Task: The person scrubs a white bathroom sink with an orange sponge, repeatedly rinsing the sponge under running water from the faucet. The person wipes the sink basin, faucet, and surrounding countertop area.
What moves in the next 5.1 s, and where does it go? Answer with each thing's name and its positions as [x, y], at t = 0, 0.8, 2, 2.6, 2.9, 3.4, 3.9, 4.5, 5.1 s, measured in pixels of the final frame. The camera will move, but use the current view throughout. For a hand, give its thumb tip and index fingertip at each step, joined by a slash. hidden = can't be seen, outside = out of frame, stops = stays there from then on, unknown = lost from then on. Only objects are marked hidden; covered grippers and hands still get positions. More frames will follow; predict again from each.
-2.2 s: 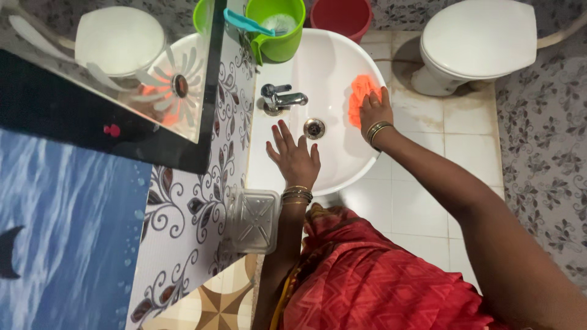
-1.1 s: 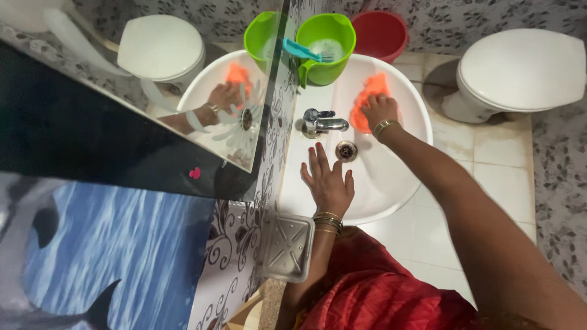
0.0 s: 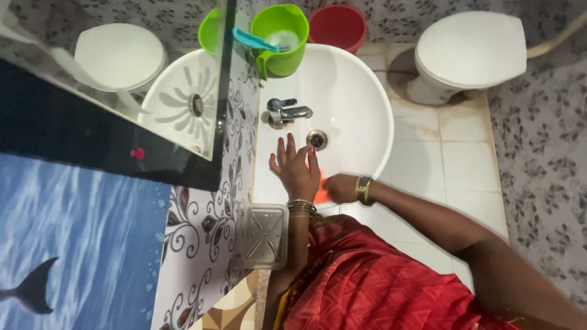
orange sponge cloth: [322, 191] [358, 142] [346, 158] [330, 168] [341, 105] [334, 163] [335, 178] [335, 90] [343, 133]
left hand: [312, 151]/[311, 149] [312, 154]/[309, 149] [312, 152]/[309, 145] [314, 153]/[311, 146] [314, 153]/[311, 146] [312, 153]/[309, 145] [313, 155]/[309, 147] [310, 143]/[309, 134] [299, 83]/[293, 79]
right hand: [333, 194]/[326, 189] [370, 143]/[374, 141] [356, 151]/[355, 144] [338, 174]/[337, 172] [359, 112]/[357, 102] [329, 173]/[332, 159] [336, 178]/[325, 166] [341, 113]/[336, 103] [330, 123]/[325, 129]

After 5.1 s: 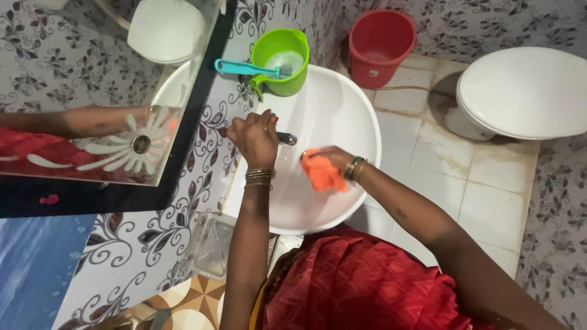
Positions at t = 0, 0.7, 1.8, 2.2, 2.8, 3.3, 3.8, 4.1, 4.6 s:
orange sponge cloth: [322, 171] [295, 137] [301, 137] [302, 137] [302, 140] [310, 129] [304, 135] [299, 166] [301, 143]
left hand: [275, 119]/[272, 112] [291, 155]/[294, 148] [289, 132]/[300, 131] [294, 136]/[300, 131] [303, 151]/[291, 130] [304, 154]/[306, 139] [310, 149]/[307, 137] [300, 119]/[290, 105] [312, 164]/[298, 149]
right hand: [311, 158]/[306, 161] [291, 133]/[293, 130] [291, 141]/[295, 131] [300, 123]/[309, 127] [297, 138]/[295, 131] [304, 125]/[303, 126] [299, 132]/[288, 137] [295, 131]/[285, 139] [304, 122]/[298, 135]

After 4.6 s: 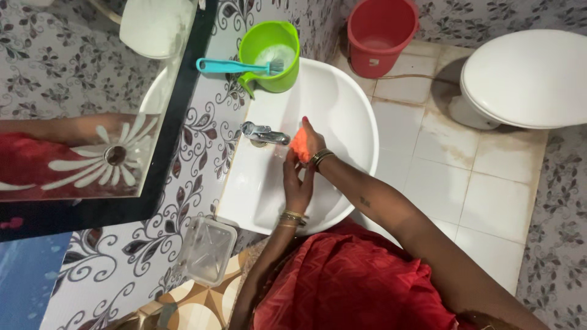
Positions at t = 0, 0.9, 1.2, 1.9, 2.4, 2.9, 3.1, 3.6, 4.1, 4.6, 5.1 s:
orange sponge cloth: [300, 144] [317, 149] [316, 152] [307, 158] [312, 165] [329, 145] [323, 151] [319, 157] [308, 152] [311, 168] [258, 132]
left hand: [310, 167]/[295, 152] [316, 169]/[313, 162] [315, 168]/[311, 165] [306, 163]/[306, 156] [303, 168]/[301, 157] [306, 171]/[305, 165] [315, 177]/[316, 171] [315, 178]/[315, 172] [306, 170]/[294, 153] [301, 171]/[291, 163] [307, 198]/[304, 189]
right hand: [302, 123]/[297, 136] [315, 132]/[313, 131] [306, 134]/[308, 149] [305, 153]/[300, 152] [303, 168]/[295, 157] [321, 142]/[316, 138] [318, 135]/[317, 147] [316, 138]/[319, 154] [310, 153]/[315, 128] [316, 166]/[318, 154] [272, 146]/[256, 130]

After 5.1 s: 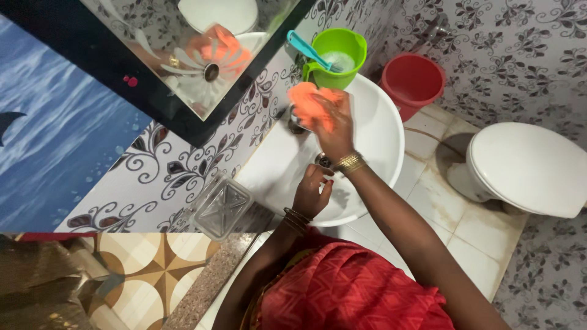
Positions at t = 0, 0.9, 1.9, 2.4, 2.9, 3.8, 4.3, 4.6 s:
orange sponge cloth: [315, 105] [295, 121] [322, 135] [318, 136] [301, 143] [258, 191] [270, 186] [293, 157]
left hand: [330, 184]/[331, 174] [331, 187]/[329, 186] [332, 189]/[331, 188] [329, 190]/[330, 189] [328, 193]/[328, 185] [329, 193]/[328, 190] [328, 197]/[327, 188] [326, 193]/[324, 189]
right hand: [320, 123]/[315, 102] [300, 139]/[291, 119] [319, 145]/[318, 126] [320, 131]/[320, 124] [302, 156]/[305, 136] [268, 199]/[252, 194] [279, 195]/[268, 190] [302, 165]/[294, 154]

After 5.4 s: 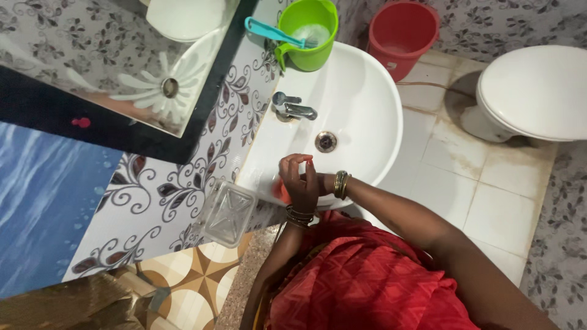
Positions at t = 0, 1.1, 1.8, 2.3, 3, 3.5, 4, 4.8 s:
orange sponge cloth: [284, 192] [377, 154] [374, 157] [370, 94] [362, 108] [353, 85] [353, 69] [326, 194]
left hand: [307, 162]/[308, 158] [330, 153]/[331, 151] [326, 143]/[326, 140] [323, 142]/[323, 140] [324, 140]/[324, 139] [323, 142]/[323, 141] [324, 142]/[324, 142] [320, 139]/[320, 139]
right hand: [303, 194]/[299, 189] [353, 177]/[354, 174] [369, 180]/[368, 181] [364, 121]/[364, 111] [356, 128]/[355, 118] [356, 100]/[350, 85] [352, 92]/[353, 74] [334, 194]/[332, 187]

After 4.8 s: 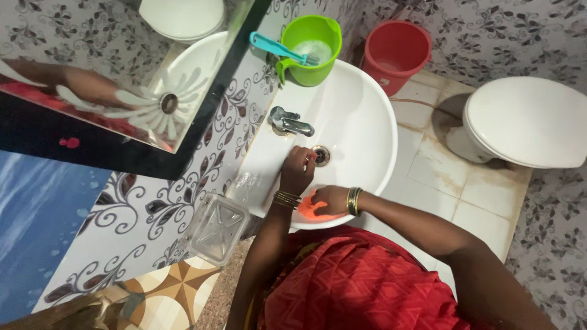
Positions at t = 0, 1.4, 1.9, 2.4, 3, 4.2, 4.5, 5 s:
orange sponge cloth: [314, 209] [343, 176] [298, 207] [316, 122] [331, 96] [294, 209] [366, 166] [316, 206]
left hand: [313, 157]/[312, 157] [316, 159]/[316, 157] [285, 156]/[288, 152] [293, 153]/[295, 151] [296, 147]/[298, 143] [297, 152]/[299, 150] [298, 155]/[300, 151] [302, 154]/[303, 152]
right hand: [322, 210]/[320, 202] [333, 194]/[328, 190] [293, 199]/[287, 192] [317, 123]/[317, 115] [326, 95]/[336, 83] [294, 202]/[288, 198] [362, 183]/[361, 165] [324, 211]/[325, 203]

